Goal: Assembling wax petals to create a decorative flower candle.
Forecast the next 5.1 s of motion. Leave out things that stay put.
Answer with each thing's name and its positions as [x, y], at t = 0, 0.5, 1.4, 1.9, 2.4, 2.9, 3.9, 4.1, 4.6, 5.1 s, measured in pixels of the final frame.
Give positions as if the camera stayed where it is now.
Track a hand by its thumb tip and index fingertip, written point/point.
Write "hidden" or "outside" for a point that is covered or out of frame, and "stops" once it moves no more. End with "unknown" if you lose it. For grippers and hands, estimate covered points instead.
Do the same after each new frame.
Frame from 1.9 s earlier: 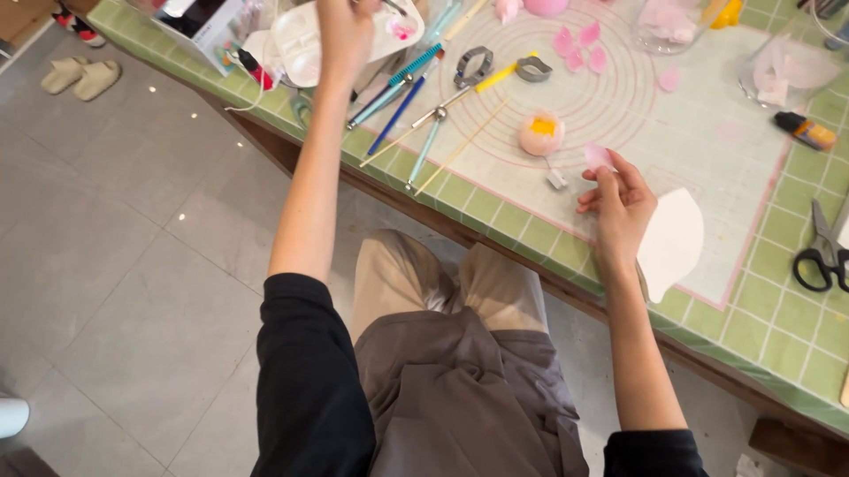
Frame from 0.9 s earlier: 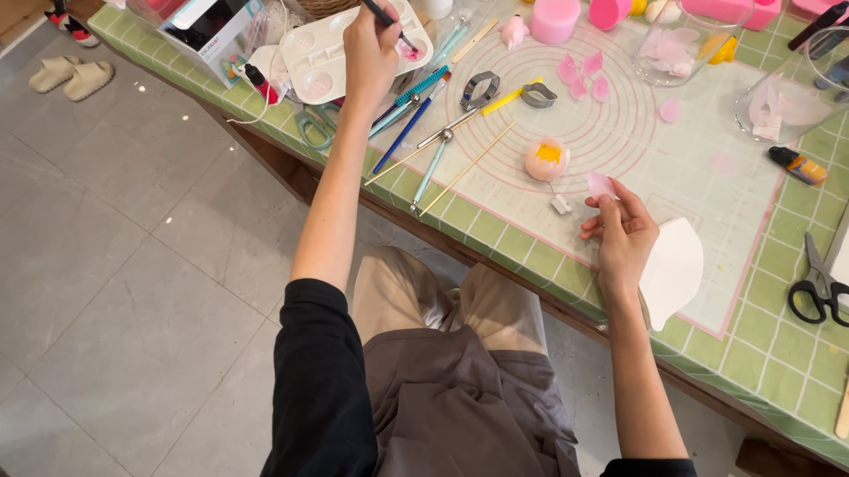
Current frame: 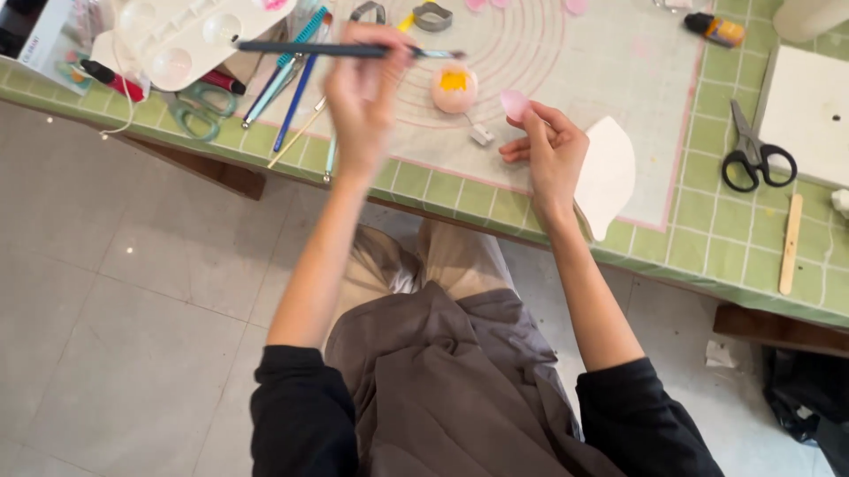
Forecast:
black-handled paintbrush: [348, 50] [478, 106] [464, 111] [460, 121] [460, 99] [451, 80] [448, 107] [437, 86] [455, 70] [457, 72]
left hand: [401, 47]/[399, 45] [498, 109]/[497, 105] [490, 105]/[487, 106] [490, 111]/[487, 111] [486, 100]/[479, 102] [483, 84]/[475, 86] [477, 114]/[483, 114] [467, 93]/[468, 93] [481, 81]/[478, 82] [491, 82]/[480, 80]

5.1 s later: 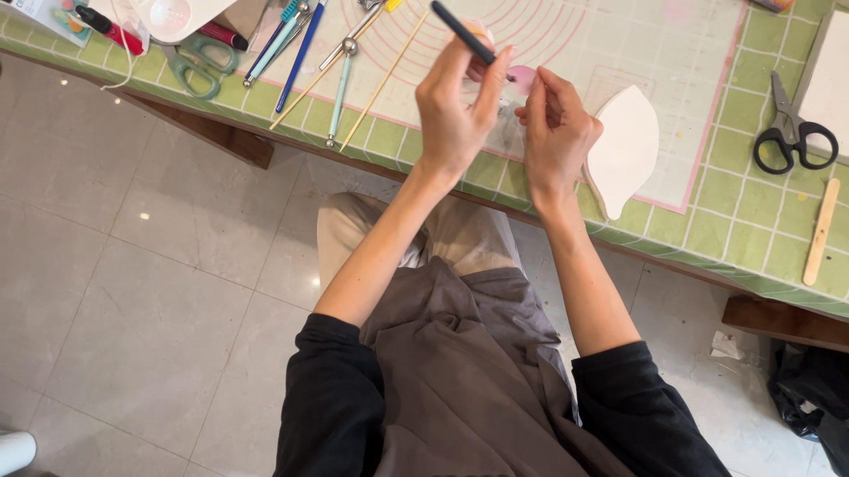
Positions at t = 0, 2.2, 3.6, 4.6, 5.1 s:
black-handled paintbrush: [471, 40] [468, 90] [467, 74] [475, 60] [473, 58]
left hand: [507, 51]/[495, 48] [496, 74]/[493, 74] [500, 71]/[497, 70] [509, 58]/[503, 61] [505, 55]/[503, 57]

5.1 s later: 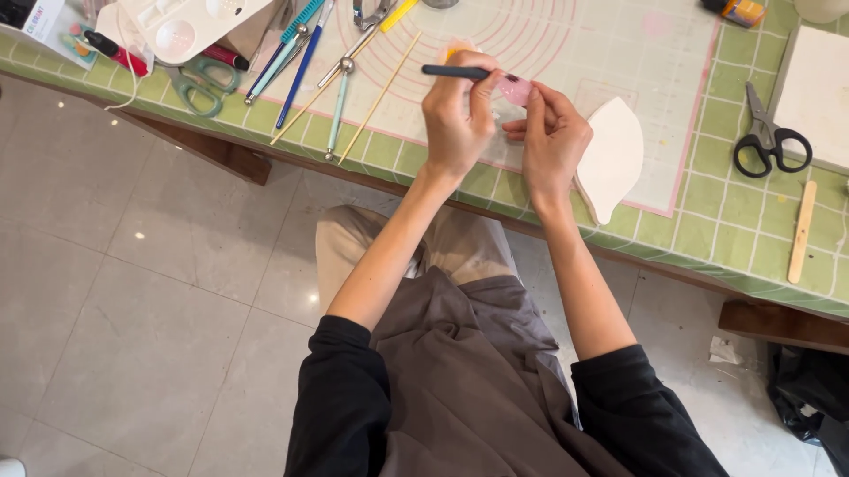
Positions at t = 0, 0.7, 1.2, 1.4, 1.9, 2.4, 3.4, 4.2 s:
black-handled paintbrush: [466, 73] [469, 64] [427, 46] [422, 43] [421, 39] [417, 35] [418, 40] outside
pink wax petal: [515, 90] [513, 92] [523, 89] [521, 95] [520, 96] [524, 93] [527, 89] outside
left hand: [496, 70]/[495, 72] [493, 63]/[491, 66] [461, 48]/[454, 47] [447, 41]/[442, 38] [446, 38]/[439, 34] [446, 38]/[437, 34] [446, 40]/[438, 37] outside
right hand: [534, 92]/[529, 83] [532, 92]/[528, 83] [545, 87]/[535, 90] [541, 90]/[532, 92] [541, 90]/[533, 93] [544, 89]/[536, 94] [547, 88]/[539, 92] outside

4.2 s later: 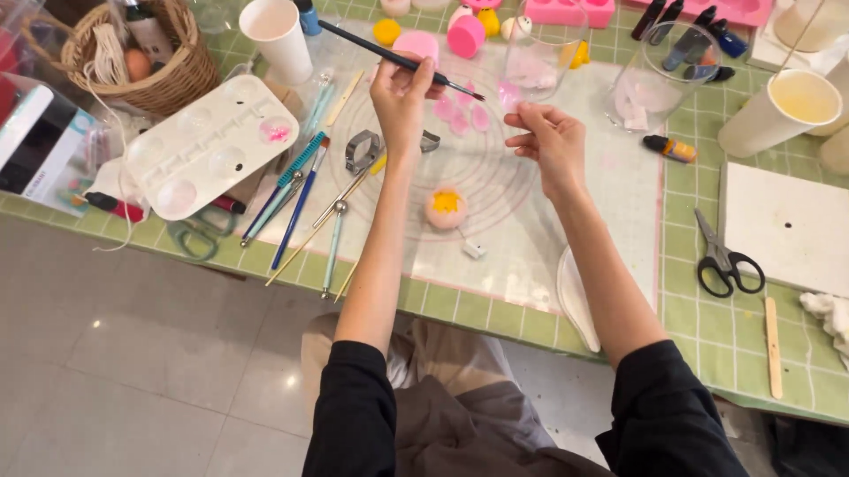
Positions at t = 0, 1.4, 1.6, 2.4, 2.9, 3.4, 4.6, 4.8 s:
black-handled paintbrush: [402, 61] [430, 87] [418, 85] [422, 84] [398, 80] [391, 80] [252, 94] [224, 97]
pink wax petal: [511, 98] [511, 117] [511, 118] [509, 120] [523, 109] [498, 92] [490, 105] [490, 105]
left hand: [428, 60]/[424, 58] [443, 85]/[440, 83] [427, 81]/[425, 79] [433, 79]/[433, 77] [410, 79]/[408, 74] [397, 77]/[395, 73] [264, 59]/[252, 69] [204, 81]/[203, 92]
right hand: [526, 108]/[516, 113] [529, 123]/[523, 127] [529, 124]/[524, 127] [528, 125]/[524, 131] [540, 122]/[536, 126] [513, 102]/[507, 107] [556, 128]/[561, 122] [551, 122]/[551, 120]

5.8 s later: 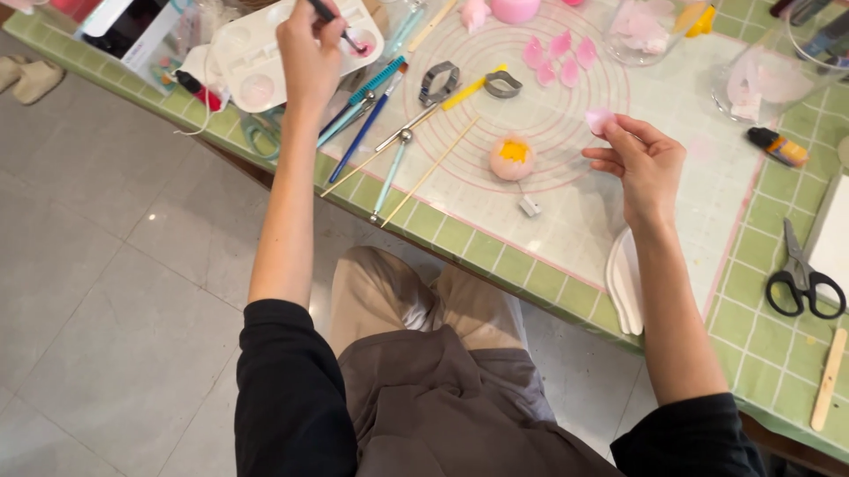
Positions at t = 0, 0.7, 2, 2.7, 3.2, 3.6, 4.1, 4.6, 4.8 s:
black-handled paintbrush: [326, 15] [602, 30] [603, 83] [604, 82] [599, 82] [596, 81] [601, 86] [601, 97] [614, 101]
pink wax petal: [600, 122] [622, 116] [631, 114] [633, 114] stops
left hand: [337, 17]/[332, 14] [617, 28]/[601, 28] [634, 82]/[618, 86] [633, 83]/[615, 89] [626, 79]/[609, 86] [626, 82]/[611, 89] [624, 83]/[610, 89] [631, 93]/[624, 96] [631, 100]/[621, 100]
right hand: [614, 125]/[609, 118] [636, 123]/[630, 124] [645, 117]/[637, 122] [647, 117]/[639, 122] [647, 116]/[639, 123] [645, 114]/[640, 122] stops

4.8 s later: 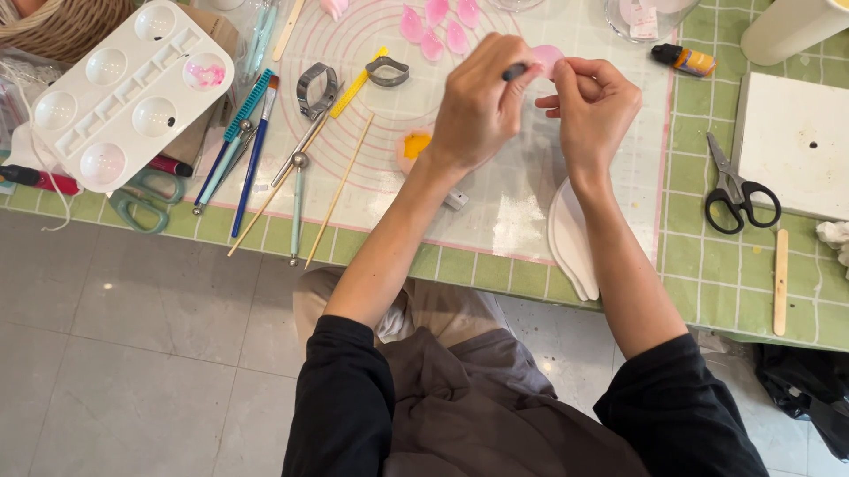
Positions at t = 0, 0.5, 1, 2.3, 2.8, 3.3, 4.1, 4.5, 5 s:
black-handled paintbrush: [516, 70] [482, 45] [498, 44] [480, 45] [483, 48] [466, 44] [483, 45] [478, 44] [483, 52]
left hand: [534, 64]/[523, 68] [523, 47]/[516, 57] [525, 46]/[517, 53] [519, 42]/[510, 50] [518, 39]/[509, 50] [513, 34]/[502, 45] [518, 37]/[506, 54] [514, 33]/[499, 53] [522, 41]/[509, 58]

